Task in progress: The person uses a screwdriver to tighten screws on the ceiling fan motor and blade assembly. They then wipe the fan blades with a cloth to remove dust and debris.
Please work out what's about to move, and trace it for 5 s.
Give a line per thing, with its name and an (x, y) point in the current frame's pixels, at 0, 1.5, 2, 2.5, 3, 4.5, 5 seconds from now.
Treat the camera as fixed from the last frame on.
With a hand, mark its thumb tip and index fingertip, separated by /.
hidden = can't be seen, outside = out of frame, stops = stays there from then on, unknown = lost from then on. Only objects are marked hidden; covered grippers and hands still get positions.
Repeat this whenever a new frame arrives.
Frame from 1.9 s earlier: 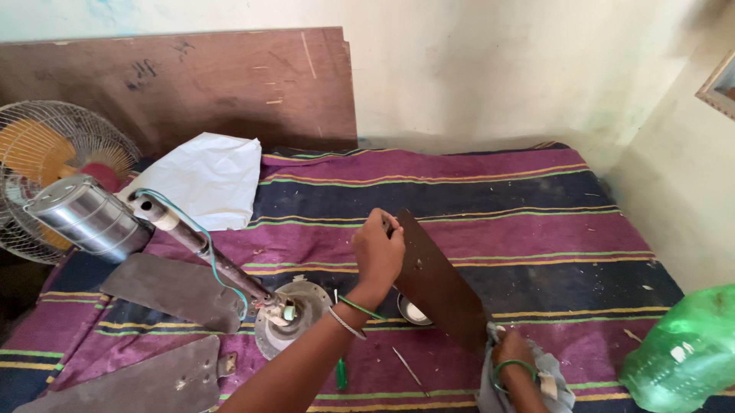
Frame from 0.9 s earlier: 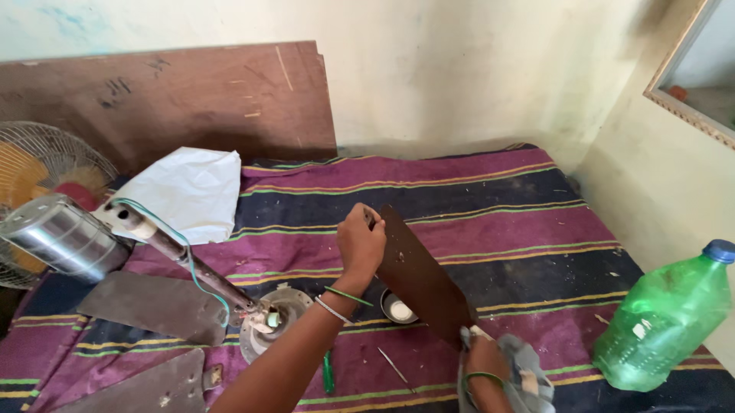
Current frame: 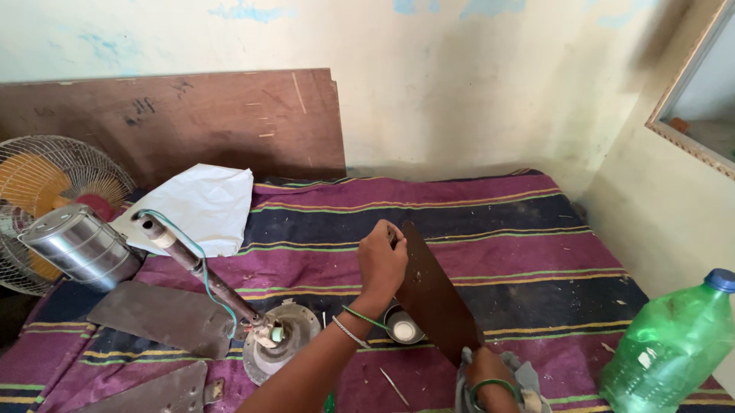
dark brown ceiling fan blade: (440, 301) (416, 315) (413, 315) (418, 314) (419, 313) (426, 305) (424, 311)
grey cleaning cloth: (511, 382) (487, 375) (508, 391) (500, 389) (514, 400) (477, 378) (510, 392)
left hand: (403, 239)/(396, 238) (375, 264)/(364, 262) (375, 270)/(365, 268) (387, 268)/(377, 263) (376, 263)/(366, 261) (395, 252)/(385, 250) (387, 257)/(378, 254)
right hand: (471, 367)/(477, 365) (491, 334)/(492, 310) (483, 344)/(482, 349) (478, 342)/(480, 337) (480, 355)/(486, 360) (480, 342)/(476, 322) (479, 353)/(486, 348)

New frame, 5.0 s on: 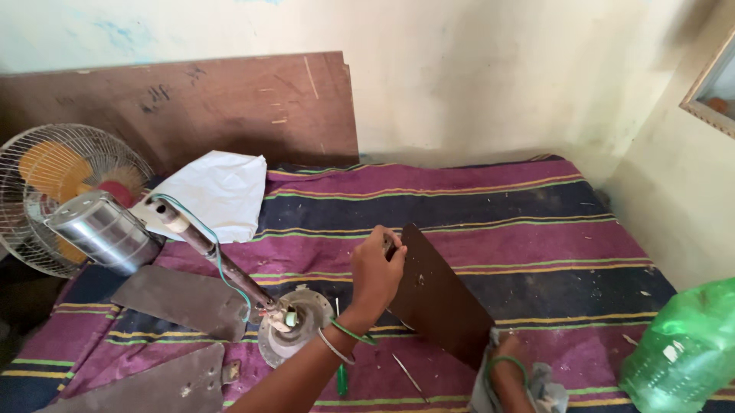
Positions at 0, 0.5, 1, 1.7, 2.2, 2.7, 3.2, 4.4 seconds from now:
dark brown ceiling fan blade: (441, 299) (432, 298) (440, 302) (435, 288) (444, 307) (485, 313) (434, 346) (396, 369)
grey cleaning cloth: (526, 384) (509, 377) (526, 392) (491, 369) (507, 399) (542, 387) (543, 388) (536, 364)
left hand: (404, 245)/(394, 241) (407, 247)/(398, 244) (403, 248)/(393, 245) (406, 242)/(397, 238) (413, 242)/(400, 245) (472, 241)/(451, 238) (379, 271)/(374, 246) (337, 340)/(340, 308)
right hand: (494, 344)/(502, 339) (480, 328)/(482, 314) (499, 353)/(503, 356) (454, 335)/(449, 305) (495, 367)/(497, 362) (549, 338)/(543, 315) (550, 347)/(541, 324) (499, 320)/(485, 296)

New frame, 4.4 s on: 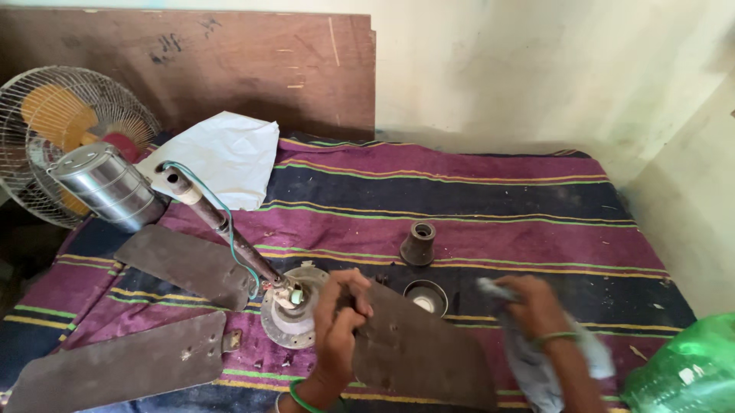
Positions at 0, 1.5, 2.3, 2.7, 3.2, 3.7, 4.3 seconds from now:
dark brown ceiling fan blade: (416, 350) (467, 306) (477, 272) (471, 279) (465, 265) (497, 287) (504, 255)
grey cleaning cloth: (542, 353) (543, 331) (506, 324) (502, 330) (494, 357) (500, 352) (504, 348)
left hand: (357, 317)/(362, 285) (420, 271)/(425, 231) (491, 231)/(494, 202) (484, 225)/(486, 203) (449, 207)/(454, 200) (512, 222)/(501, 198) (497, 205)/(504, 189)
right hand: (509, 307)/(498, 283) (549, 277)/(542, 248) (510, 230)/(508, 194) (506, 241)/(500, 213) (500, 294)/(488, 264) (522, 276)/(529, 243) (506, 291)/(505, 247)

